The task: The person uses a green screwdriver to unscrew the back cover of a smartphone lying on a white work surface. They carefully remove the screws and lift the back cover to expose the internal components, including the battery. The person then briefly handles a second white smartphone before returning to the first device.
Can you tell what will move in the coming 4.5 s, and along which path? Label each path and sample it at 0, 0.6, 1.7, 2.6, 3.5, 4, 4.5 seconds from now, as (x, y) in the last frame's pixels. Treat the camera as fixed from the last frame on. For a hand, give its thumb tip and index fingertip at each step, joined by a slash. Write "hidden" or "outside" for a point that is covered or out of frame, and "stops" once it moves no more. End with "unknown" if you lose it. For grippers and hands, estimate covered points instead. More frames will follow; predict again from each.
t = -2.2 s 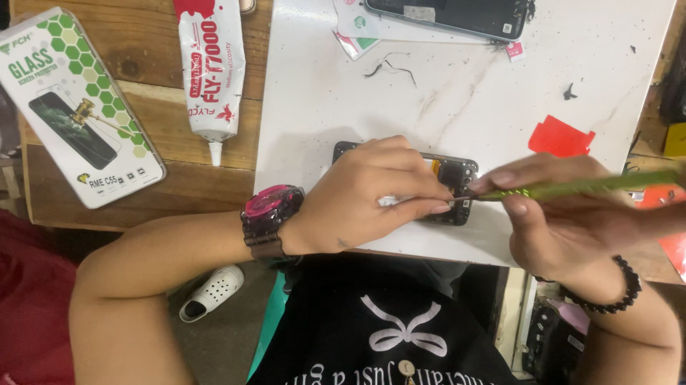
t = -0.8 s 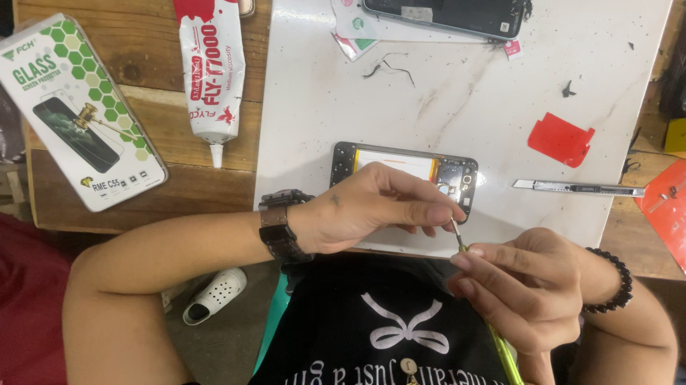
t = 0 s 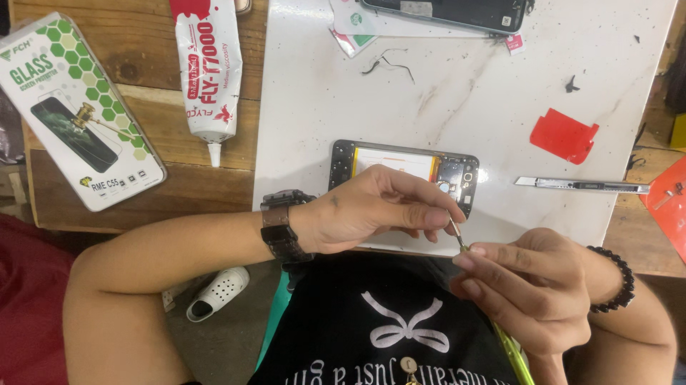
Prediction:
green precision screwdriver: (497, 319) (536, 318) (522, 143) (535, 154) (516, 181) (508, 191) (509, 182)
left hand: (435, 219)/(456, 218) (438, 231)/(466, 212) (422, 218)/(435, 178) (418, 220)/(433, 180) (419, 220)/(433, 181) (417, 219)/(434, 180) (411, 219)/(433, 180)
right hand: (464, 262)/(488, 277) (505, 263)/(544, 286) (482, 155)/(565, 120) (496, 163)/(584, 123) (474, 187)/(556, 165) (465, 188)/(555, 171) (476, 197)/(549, 173)

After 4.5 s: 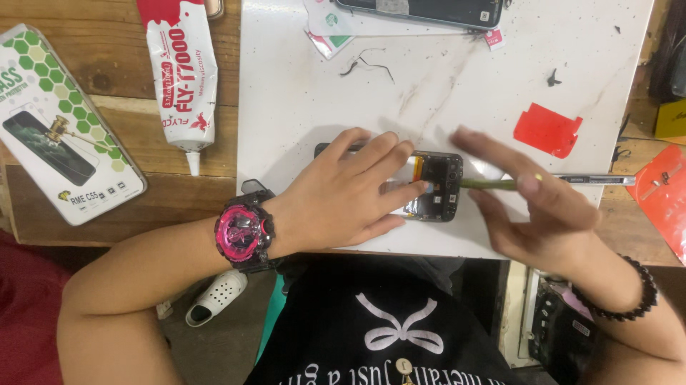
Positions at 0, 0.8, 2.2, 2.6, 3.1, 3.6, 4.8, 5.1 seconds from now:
green precision screwdriver: (493, 184) (480, 202) (493, 195) (495, 189) outside outside (533, 130) (528, 126)
right hand: (463, 199)/(530, 175) (460, 206)/(464, 197) (467, 196)/(511, 180) (468, 195)/(512, 186) outside outside (512, 149)/(575, 77) (508, 146)/(568, 80)

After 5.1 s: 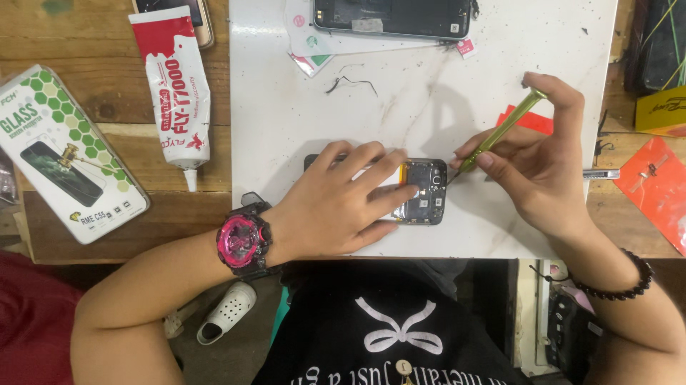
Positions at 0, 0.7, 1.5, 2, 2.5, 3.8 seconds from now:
green precision screwdriver: (497, 135) (491, 136) (513, 145) (510, 152) (506, 156) (483, 193)
left hand: (391, 227)/(408, 188) (409, 227)/(431, 193) (406, 226)/(426, 194) (407, 222)/(429, 191) (406, 223)/(429, 187) (403, 228)/(426, 187)
right hand: (483, 155)/(527, 91) (480, 156)/(520, 94) (490, 157)/(557, 103) (487, 161)/(553, 113) (484, 165)/(545, 117) (451, 194)/(516, 180)

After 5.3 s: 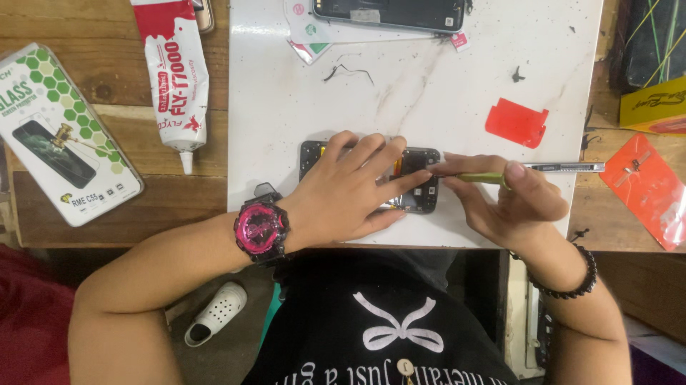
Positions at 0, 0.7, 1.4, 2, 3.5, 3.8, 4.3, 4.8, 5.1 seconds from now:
green precision screwdriver: (478, 178) (476, 183) (465, 183) (464, 190) outside outside (522, 172) (505, 188) (502, 185)
left hand: (400, 215)/(426, 169) (400, 221)/(427, 173) (399, 220)/(429, 170) (398, 222)/(427, 174) (397, 227)/(424, 182) (396, 225)/(424, 178) (394, 222)/(419, 190) stops
right hand: (444, 177)/(505, 144) (447, 182)/(511, 164) (444, 189)/(493, 164) (438, 185)/(496, 181) outside outside (508, 179)/(577, 121) (484, 192)/(550, 165) (481, 190)/(545, 161)

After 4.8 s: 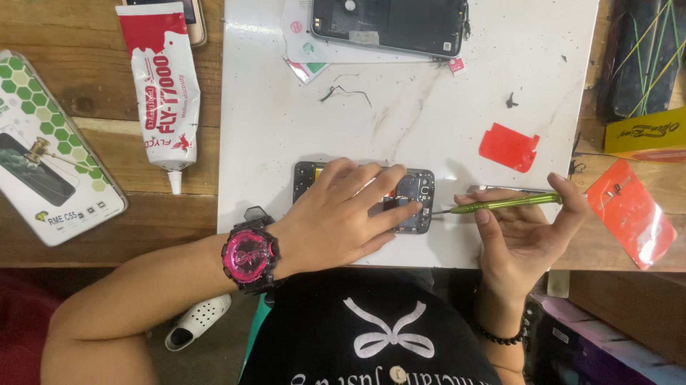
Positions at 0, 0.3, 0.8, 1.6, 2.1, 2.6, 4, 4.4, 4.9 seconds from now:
green precision screwdriver: (499, 203) (496, 200) (494, 196) (495, 201) (490, 197) (487, 194) (492, 201) stops
right hand: (478, 207)/(544, 182) (476, 204)/(539, 178) (473, 200)/(533, 174) (482, 201)/(546, 179) (473, 201)/(533, 175) (471, 199)/(529, 173) (476, 198)/(537, 185) (475, 199)/(534, 186) (473, 201)/(534, 190)

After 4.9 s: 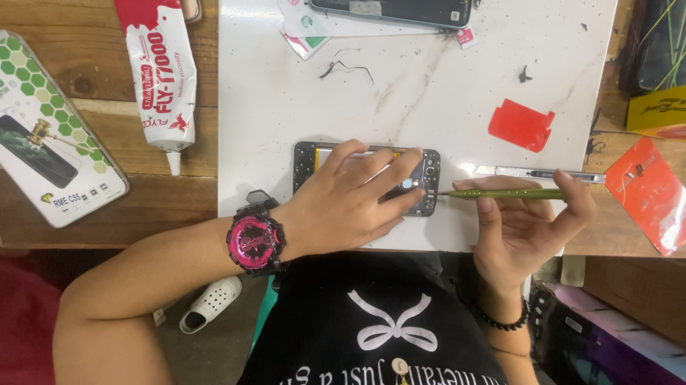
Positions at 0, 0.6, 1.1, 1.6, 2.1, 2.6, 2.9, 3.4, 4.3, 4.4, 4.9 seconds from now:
green precision screwdriver: (504, 194) (456, 204) (471, 201) (474, 204) (464, 212) (461, 212) (454, 214) (455, 213) (508, 1) outside outside
left hand: (401, 212)/(417, 193) (400, 213)/(415, 185) (398, 216)/(415, 188) (398, 215)/(412, 189) (395, 220)/(414, 191) (395, 218)/(414, 189) (394, 218)/(414, 185) (396, 214)/(414, 183) (386, 215)/(394, 180) (387, 213)/(395, 178) (385, 213)/(398, 173)
right hand: (483, 189)/(550, 179) (437, 194)/(478, 188) (435, 188)/(492, 180) (443, 193)/(505, 195) (443, 203)/(483, 210) (447, 206)/(481, 206) (438, 205)/(470, 208) (430, 200)/(467, 203) outside outside outside

